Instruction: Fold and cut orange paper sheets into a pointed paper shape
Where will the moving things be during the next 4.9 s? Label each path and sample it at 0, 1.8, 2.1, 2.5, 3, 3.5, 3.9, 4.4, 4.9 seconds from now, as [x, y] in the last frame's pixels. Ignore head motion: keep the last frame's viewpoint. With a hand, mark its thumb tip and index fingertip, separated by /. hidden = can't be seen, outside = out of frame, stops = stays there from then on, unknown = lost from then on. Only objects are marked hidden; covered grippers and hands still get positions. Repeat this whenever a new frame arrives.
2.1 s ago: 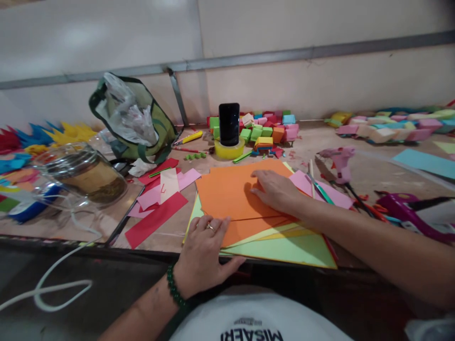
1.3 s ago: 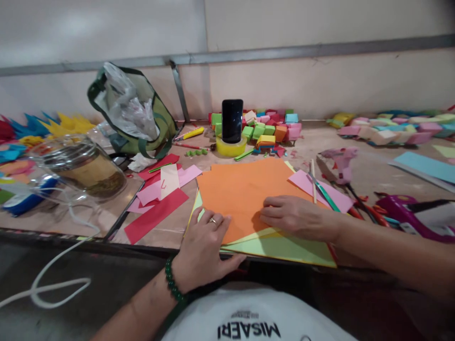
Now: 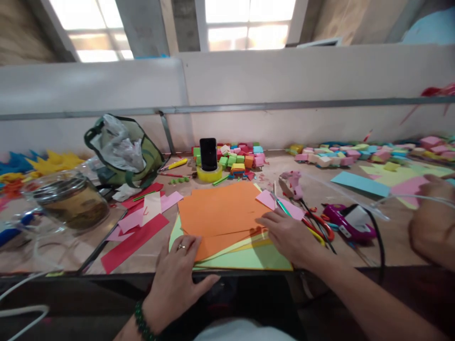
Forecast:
orange paper sheet with diagonal fold: [226, 212] [226, 212] [226, 212] [228, 215] [229, 212] [226, 226] stops
right hand: [272, 229]/[263, 232] [267, 237]/[256, 234] [268, 238]/[257, 234] [271, 234]/[258, 231] [270, 227]/[284, 197] [265, 250]/[249, 244] [253, 232]/[268, 245] [250, 230]/[258, 213] [255, 232]/[259, 214]

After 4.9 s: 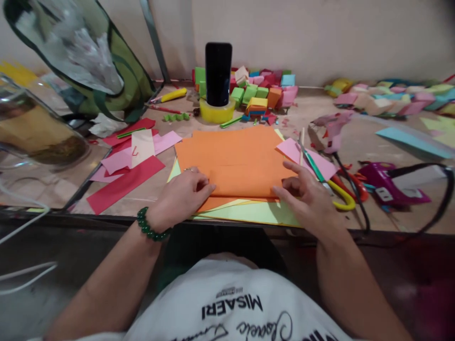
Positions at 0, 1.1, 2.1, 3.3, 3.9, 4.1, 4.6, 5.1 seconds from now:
orange paper sheet with diagonal fold: [243, 176] [244, 178] [247, 178] [246, 179] [245, 178] [245, 178] [259, 177] [263, 176]
left hand: [214, 184]/[204, 195] [215, 187]/[202, 197] [215, 183]/[205, 194] [215, 186]/[205, 190] [226, 205]/[240, 199] [202, 203]/[217, 199] [205, 210]/[226, 200] [202, 211]/[223, 203]
right hand: [275, 186]/[282, 165] [274, 190]/[277, 170] [276, 193]/[280, 170] [279, 196]/[279, 172] [270, 212]/[259, 208] [288, 213]/[273, 213] [261, 210]/[250, 209] [309, 215]/[288, 210]

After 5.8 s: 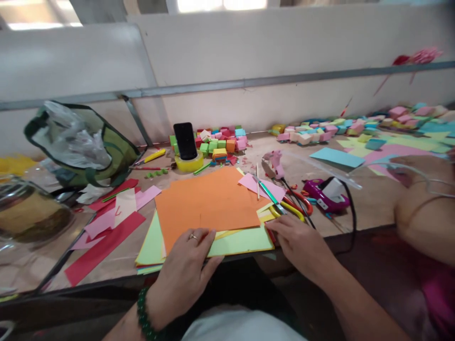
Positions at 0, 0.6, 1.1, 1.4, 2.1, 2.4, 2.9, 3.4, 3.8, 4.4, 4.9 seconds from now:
orange paper sheet with diagonal fold: [226, 210] [229, 208] [227, 210] [222, 209] [213, 217] [216, 220] [217, 222] [216, 223] [222, 225] [231, 228] hidden
green craft knife: [269, 193] [273, 197] [293, 222] [289, 220] [261, 234] [257, 247] [259, 251] [256, 252] [254, 253] [269, 254] [265, 254]
left hand: [218, 251]/[216, 231] [225, 225]/[218, 215] [219, 226]/[210, 226] [213, 216]/[213, 211] [200, 227]/[202, 219] [212, 221]/[221, 204] [215, 229]/[226, 214] [215, 228]/[226, 213] unknown
right hand: [278, 226]/[264, 223] [286, 206]/[289, 208] [314, 238]/[310, 235] [311, 234]/[307, 235] [283, 242]/[279, 249] [271, 248]/[277, 265] [270, 253]/[273, 266] [271, 254]/[274, 270] [266, 255]/[273, 275] [279, 255]/[283, 270] [279, 257]/[283, 270]

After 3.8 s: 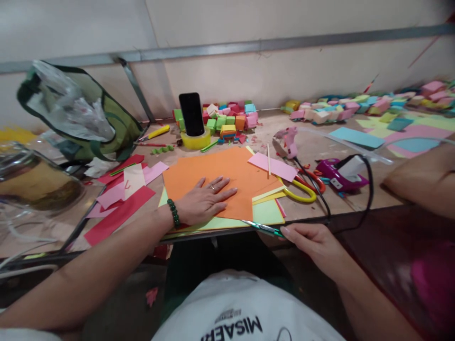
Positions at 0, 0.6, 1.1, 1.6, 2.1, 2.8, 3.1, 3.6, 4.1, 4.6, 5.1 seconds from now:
orange paper sheet with diagonal fold: [232, 202] [242, 204] hidden hidden hidden [238, 206] [238, 206] [236, 206] [238, 201] [230, 176] [230, 176]
narrow orange paper strip: hidden hidden hidden hidden hidden hidden hidden hidden hidden [218, 182] [180, 168]
green craft knife: [264, 227] [279, 229] [275, 229] [265, 230] [252, 231] [251, 233] [240, 234] [232, 234] [281, 178] [276, 179] [274, 176]
right hand: [280, 228]/[283, 246] [292, 229]/[292, 243] [291, 231]/[292, 243] [280, 231]/[285, 247] [267, 230]/[272, 245] [263, 232]/[267, 246] [253, 232]/[259, 248] [244, 232]/[247, 248] [299, 197]/[290, 194] [284, 183]/[284, 173] [286, 184]/[284, 179]

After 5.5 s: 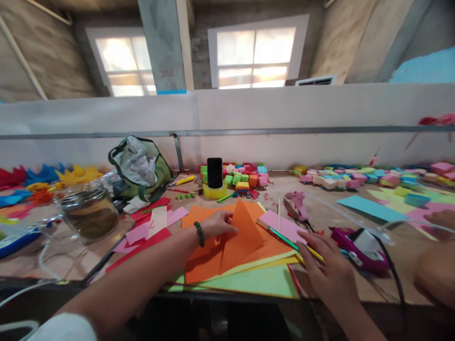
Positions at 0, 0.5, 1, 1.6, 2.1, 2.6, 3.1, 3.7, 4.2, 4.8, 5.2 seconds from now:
orange paper sheet with diagonal fold: [242, 233] [223, 221] [218, 211] [230, 208] [222, 201] [227, 205] [233, 201] [230, 201] [186, 218] stops
large orange paper sheet: [213, 260] [213, 260] [213, 260] [213, 260] [213, 260] [213, 260] [213, 260] [213, 260] [229, 234] [244, 244] [240, 241]
left hand: [241, 231]/[238, 222] [223, 207]/[228, 215] [223, 206]/[226, 208] [235, 224]/[228, 198] [221, 207]/[222, 200] [228, 220]/[229, 217] [226, 216]/[227, 219] [218, 203]/[221, 204] [189, 226]/[188, 211] [244, 286]/[233, 282] [241, 277]/[243, 286]
right hand: [301, 242]/[297, 234] [232, 210]/[237, 215] [233, 213]/[237, 203] [238, 206]/[244, 194] [241, 208]/[245, 196] [246, 204]/[248, 195] [242, 204]/[247, 202] [239, 205]/[242, 203] [249, 267]/[238, 246] [277, 293]/[261, 278] [269, 283]/[258, 280]

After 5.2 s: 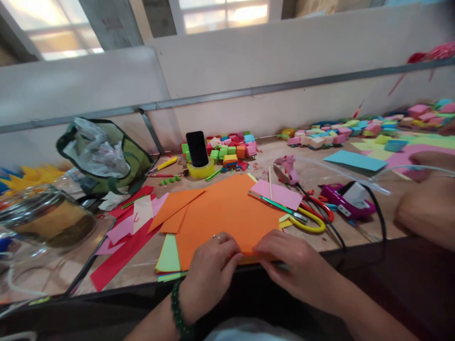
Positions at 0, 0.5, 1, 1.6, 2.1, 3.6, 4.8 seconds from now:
large orange paper sheet: [233, 220] [225, 222] [223, 226] [223, 226] [214, 264] [231, 255] [233, 249]
left hand: [238, 253]/[242, 260] [220, 232]/[221, 238] [220, 234]/[220, 239] [222, 231]/[221, 236] [224, 231]/[221, 206] [227, 231]/[225, 230] [227, 226]/[232, 230]
right hand: [267, 254]/[256, 253] [245, 228]/[248, 209] [238, 229]/[247, 215] [234, 223]/[247, 218] [240, 241]/[254, 241] [249, 222]/[259, 199] [250, 224]/[261, 205]

